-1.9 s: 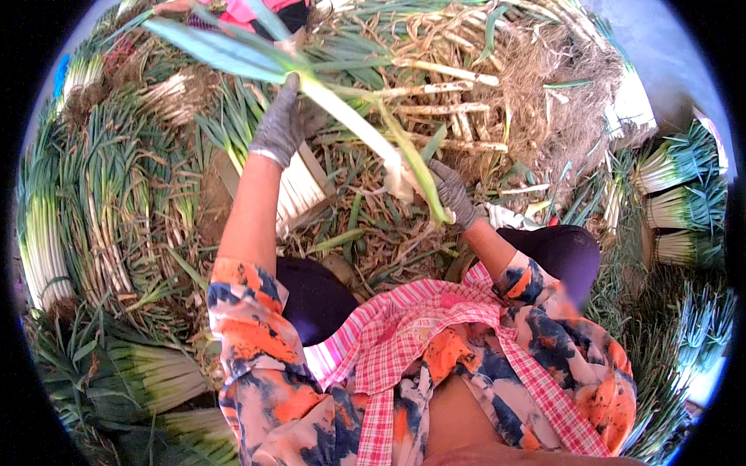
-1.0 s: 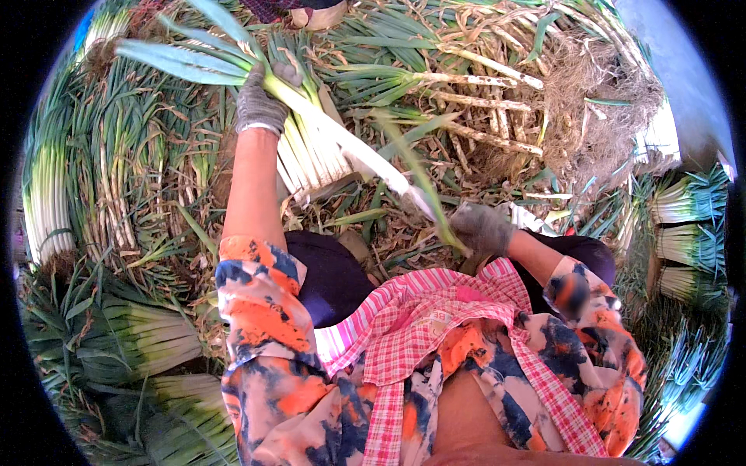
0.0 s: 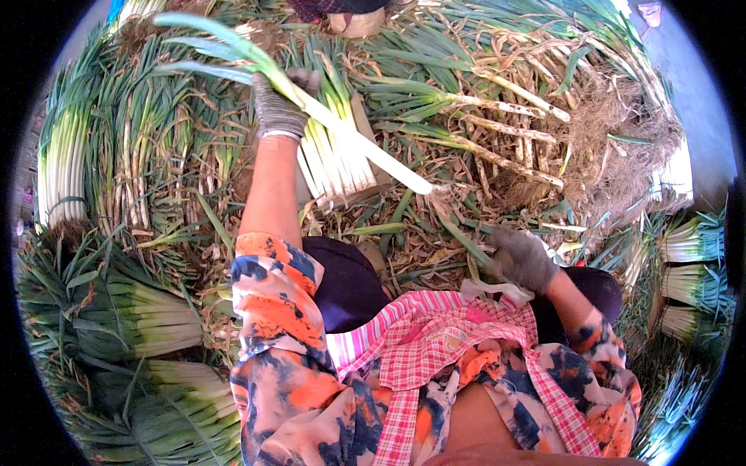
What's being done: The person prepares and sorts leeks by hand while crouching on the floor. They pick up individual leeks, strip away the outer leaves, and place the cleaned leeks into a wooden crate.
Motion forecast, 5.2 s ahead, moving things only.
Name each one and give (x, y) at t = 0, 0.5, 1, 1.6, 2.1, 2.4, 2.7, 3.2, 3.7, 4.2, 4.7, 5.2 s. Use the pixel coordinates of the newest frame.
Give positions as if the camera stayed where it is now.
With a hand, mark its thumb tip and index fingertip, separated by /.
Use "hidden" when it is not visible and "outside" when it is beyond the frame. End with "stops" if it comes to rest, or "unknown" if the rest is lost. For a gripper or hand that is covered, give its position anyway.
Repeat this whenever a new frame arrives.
leek with long white stalk and blue-green leaves: (321, 114) (368, 106) (366, 114) (332, 93) (326, 118) (344, 126) (337, 130) (337, 130) hidden hidden hidden hidden
leek with wide fan of leaves: (464, 100) (464, 100) (464, 100) (464, 100) (464, 100) (464, 100) (464, 100) (468, 77) (490, 73) (512, 86) (501, 71) (480, 110)
left hand: (249, 76)/(283, 70) (327, 52)/(355, 49) (340, 57)/(357, 57) (336, 81)/(339, 76) (338, 122)/(313, 114) (345, 147)/(331, 144) (337, 156)/(326, 152) (345, 168)/(334, 155) (474, 73)/(463, 58) (477, 48)/(475, 42) (501, 264)/(490, 245) (443, 78)/(441, 80)
right hand: (490, 265)/(491, 243) (431, 71)/(434, 70) (404, 123)/(395, 103) (362, 166)/(370, 142) (402, 209)/(404, 197) (401, 200)/(400, 189) (458, 128)/(460, 122) (525, 124)/(531, 111) (505, 179)/(522, 161) (486, 237)/(495, 205) (523, 184)/(519, 172) (500, 150)/(503, 141)

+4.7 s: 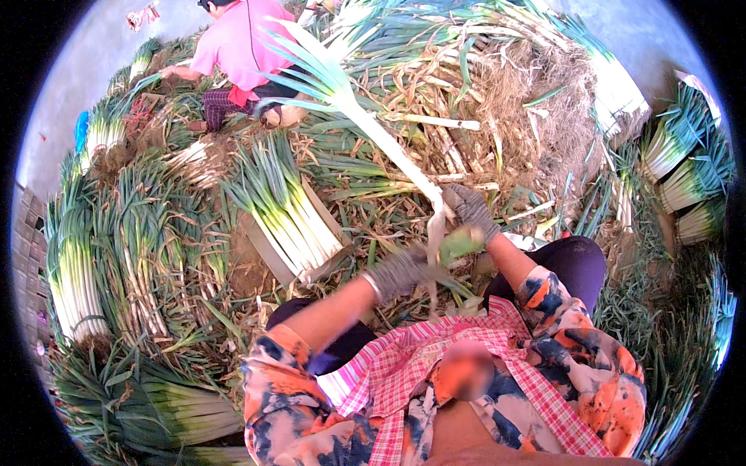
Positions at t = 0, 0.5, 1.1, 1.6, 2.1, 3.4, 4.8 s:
leek with wide fan of leaves: (367, 123) (359, 164) (348, 181) (305, 216) (302, 217) (279, 238) hidden
thick leek with long roots: (414, 118) (414, 118) (414, 118) (414, 118) (414, 118) (414, 118) (404, 177)
left hand: (449, 276)/(441, 263) (333, 151)/(336, 152) (331, 156)/(326, 152) (255, 170)/(257, 172) (244, 171)/(254, 174) (275, 229)/(262, 228) (378, 140)/(376, 150)
right hand: (447, 199)/(443, 189) (409, 182)/(411, 173) (379, 196)/(384, 185) (405, 267)/(404, 253) (345, 220)/(338, 210) (357, 248)/(358, 240) (428, 252)/(427, 222)

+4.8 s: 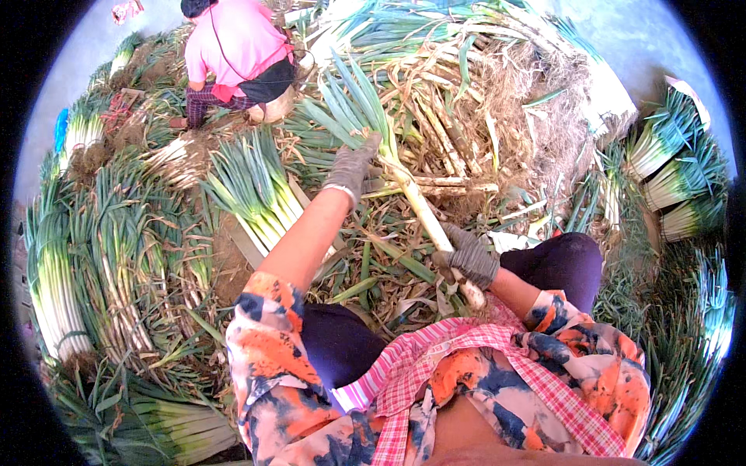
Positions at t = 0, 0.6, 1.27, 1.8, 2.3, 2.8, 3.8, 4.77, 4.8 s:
thick leek with long roots: (402, 177) (411, 141) (381, 171) (393, 133) (379, 169) (387, 199) (349, 212) (344, 198) (341, 200)
left hand: (378, 137)/(373, 147) (449, 220)/(454, 212) (353, 144)/(355, 139) (461, 275)/(465, 259) (351, 140)/(354, 139) (364, 163)/(366, 154) (322, 141)/(342, 143) (304, 141)/(319, 138) (316, 139)/(322, 140)
right hand: (434, 257)/(430, 225) (464, 246)/(457, 212) (435, 271)/(427, 241) (442, 200)/(439, 193) (450, 216)/(449, 206) (407, 195)/(397, 190) (373, 165)/(382, 148) (360, 198)/(363, 198) (360, 197)/(364, 197)

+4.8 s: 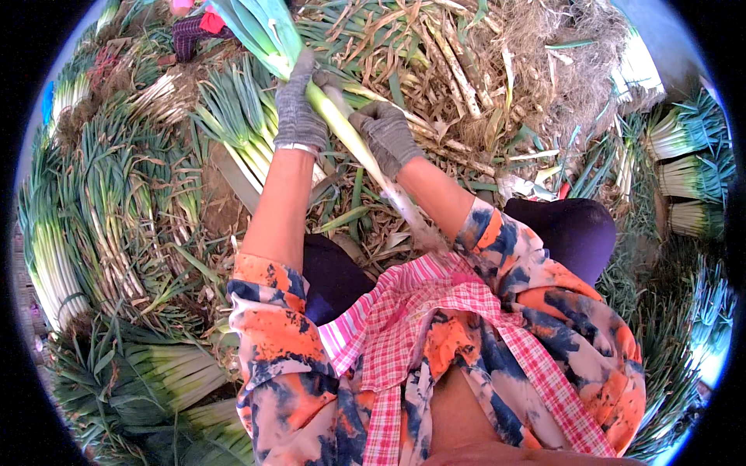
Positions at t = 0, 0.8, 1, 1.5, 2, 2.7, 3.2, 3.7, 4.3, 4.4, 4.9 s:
thick leek with long roots: (336, 122) (274, 165) (289, 151) (258, 176) (224, 122) (325, 68) (323, 71) (329, 95) (250, 114) (235, 119) (248, 119)
left hand: (300, 53)/(309, 55) (184, 103)/(222, 78) (191, 87)/(239, 54) (148, 138)/(188, 91) (251, 79)/(257, 81) (360, 100)/(330, 92) (351, 100)/(321, 92) (356, 103)/(336, 86) (266, 104)/(275, 87) (260, 116)/(265, 103) (269, 127)/(264, 128)
right hand: (352, 118)/(357, 118) (425, 189)/(420, 172) (326, 167)/(308, 144) (466, 252)/(460, 244) (343, 210)/(337, 177) outside (320, 11)/(336, 8) outside (347, 204)/(340, 168) (333, 200)/(324, 176) (365, 195)/(366, 189)

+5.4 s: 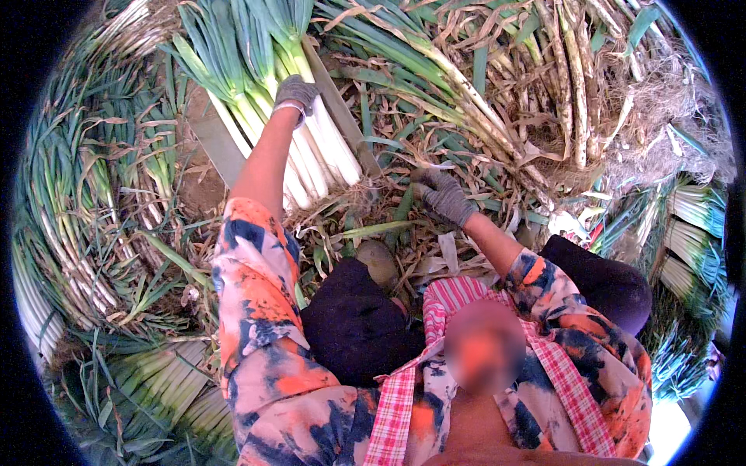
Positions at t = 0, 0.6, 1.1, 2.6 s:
leek with dirty brown-streaked skin: (457, 77) (457, 77) (457, 77) (509, 159)
left hand: (322, 88)/(309, 89) (320, 87)/(299, 86) (336, 120)/(317, 108) (380, 124)/(374, 105)
right hand: (414, 191)/(415, 178) (421, 181)/(420, 171) (489, 116)/(500, 117) (532, 243)/(514, 187)

